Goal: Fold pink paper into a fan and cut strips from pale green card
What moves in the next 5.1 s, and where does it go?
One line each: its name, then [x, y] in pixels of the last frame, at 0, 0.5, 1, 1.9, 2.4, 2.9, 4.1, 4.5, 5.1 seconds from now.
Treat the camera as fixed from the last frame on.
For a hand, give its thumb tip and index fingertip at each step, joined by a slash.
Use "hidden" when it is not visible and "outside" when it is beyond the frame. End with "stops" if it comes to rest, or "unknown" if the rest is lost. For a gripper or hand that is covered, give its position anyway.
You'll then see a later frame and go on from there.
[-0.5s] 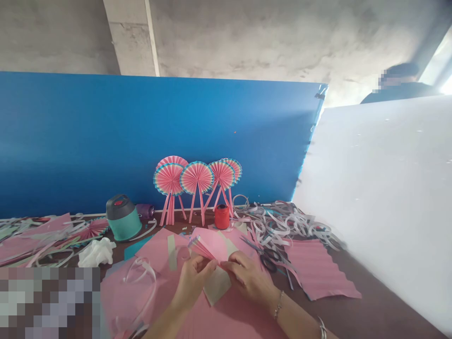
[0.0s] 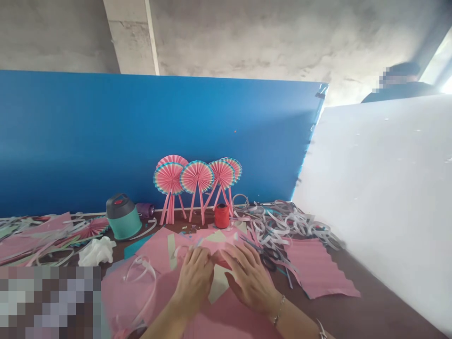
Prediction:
pleated pink paper fan: [215, 252] [218, 259] [217, 259] [218, 257] [218, 257] [218, 256] [212, 244] [218, 250] [219, 259]
left hand: [208, 264]/[219, 253] [206, 273]/[214, 275] [203, 268]/[209, 272] [200, 262]/[203, 267] [199, 262]/[203, 266] [203, 269]/[222, 265] [213, 257]/[218, 258] [207, 263]/[218, 255] [204, 270]/[212, 272]
right hand: [232, 274]/[221, 257] [233, 273]/[229, 268] [239, 265]/[233, 266] [240, 263]/[236, 264] [239, 262]/[236, 265] [236, 270]/[225, 270] [228, 275]/[221, 272] [232, 276]/[219, 262] [240, 272]/[229, 270]

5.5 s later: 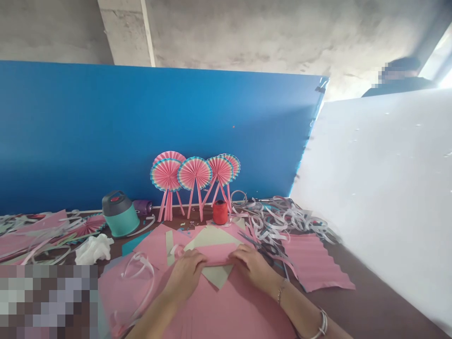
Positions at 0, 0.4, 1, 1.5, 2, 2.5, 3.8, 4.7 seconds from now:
pleated pink paper fan: [218, 254] [217, 255] [216, 255] [216, 256] [217, 255] [214, 256] [215, 243] [217, 258]
left hand: [201, 261]/[209, 267] [199, 257]/[206, 261] [197, 258]/[201, 264] [197, 257]/[201, 265] [195, 260]/[210, 255] [189, 264]/[205, 269] [203, 256]/[211, 247] [201, 259]/[206, 263]
right hand: [237, 260]/[229, 260] [235, 256]/[234, 262] [232, 253]/[237, 260] [233, 254]/[238, 262] [238, 257]/[233, 255] [238, 265]/[223, 261] [231, 275]/[218, 261] [234, 258]/[229, 261]

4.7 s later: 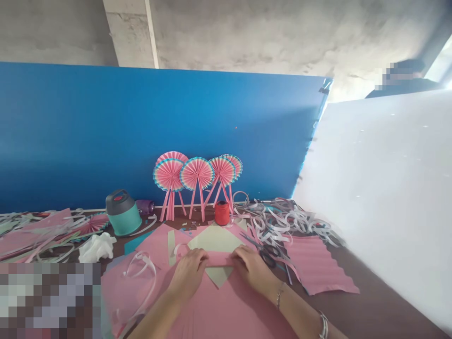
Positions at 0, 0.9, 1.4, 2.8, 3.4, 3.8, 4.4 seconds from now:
left hand: [203, 259]/[208, 264] [203, 256]/[207, 262] [203, 255]/[207, 262] [207, 265]/[204, 270] [198, 262]/[202, 268] [198, 262]/[201, 265] [201, 268]/[220, 268]

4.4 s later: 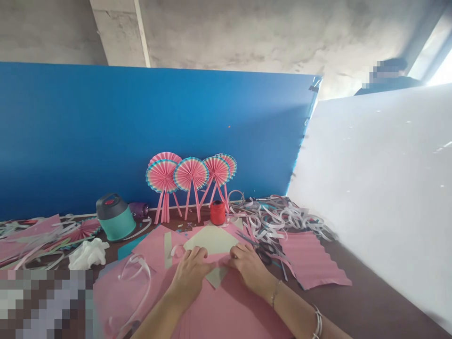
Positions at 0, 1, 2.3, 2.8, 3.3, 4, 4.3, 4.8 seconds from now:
pleated pink paper fan: [216, 259] [204, 245] [217, 262] [218, 262] [217, 261] [219, 261] [214, 262] [212, 256]
left hand: [197, 269]/[217, 268] [216, 259]/[216, 269] [205, 262]/[212, 267] [204, 259]/[212, 263] [201, 260]/[206, 266] [197, 266]/[212, 262] [197, 265]/[212, 266] [188, 260]/[202, 246]
right hand: [235, 266]/[225, 267] [227, 270]/[218, 270] [235, 258]/[228, 261] [233, 255]/[229, 261] [234, 255]/[231, 260] [235, 255]/[228, 257] [234, 263]/[221, 261] [239, 261]/[224, 258]

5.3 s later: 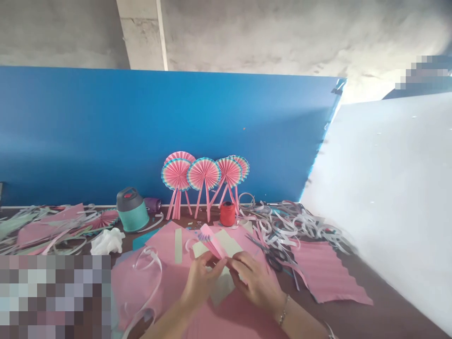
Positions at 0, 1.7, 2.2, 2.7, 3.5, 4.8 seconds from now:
pleated pink paper fan: [215, 247] [226, 266] [226, 265] [225, 267] [219, 255] [213, 259]
left hand: [224, 258]/[225, 264] [210, 263]/[222, 268] [206, 264]/[221, 263] [201, 265]/[216, 270] [213, 257]/[216, 260] [213, 255]/[213, 260]
right hand: [235, 271]/[223, 261] [245, 267]/[234, 268] [243, 261]/[236, 265] [246, 267]/[236, 267] [241, 268]/[235, 246] [222, 252]/[217, 253]

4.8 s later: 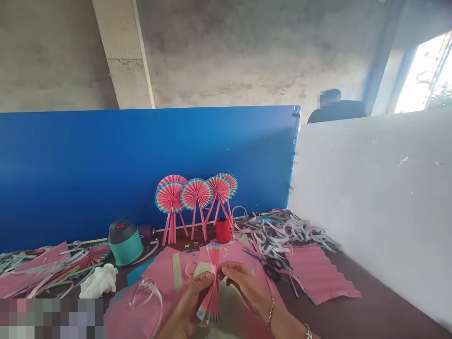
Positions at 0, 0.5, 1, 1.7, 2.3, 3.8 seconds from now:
pleated pink paper fan: [213, 279] [210, 280] [201, 269] [185, 258] [152, 252] [176, 258]
pale green card: [226, 299] [226, 299] [226, 299] [226, 274] [229, 271] [229, 271]
flat pink paper sheet: [228, 320] [228, 320] [228, 320] [228, 320] [211, 323] [221, 278]
left hand: [214, 275]/[213, 281] [209, 279]/[211, 282] [201, 267]/[202, 269] [187, 257]/[186, 252] [154, 255]/[153, 250] [180, 259]/[178, 255]
right hand: [222, 270]/[216, 271] [220, 277]/[214, 277] [225, 268]/[220, 270] [245, 265]/[239, 251] [208, 321]/[210, 318] [243, 247]/[235, 246]

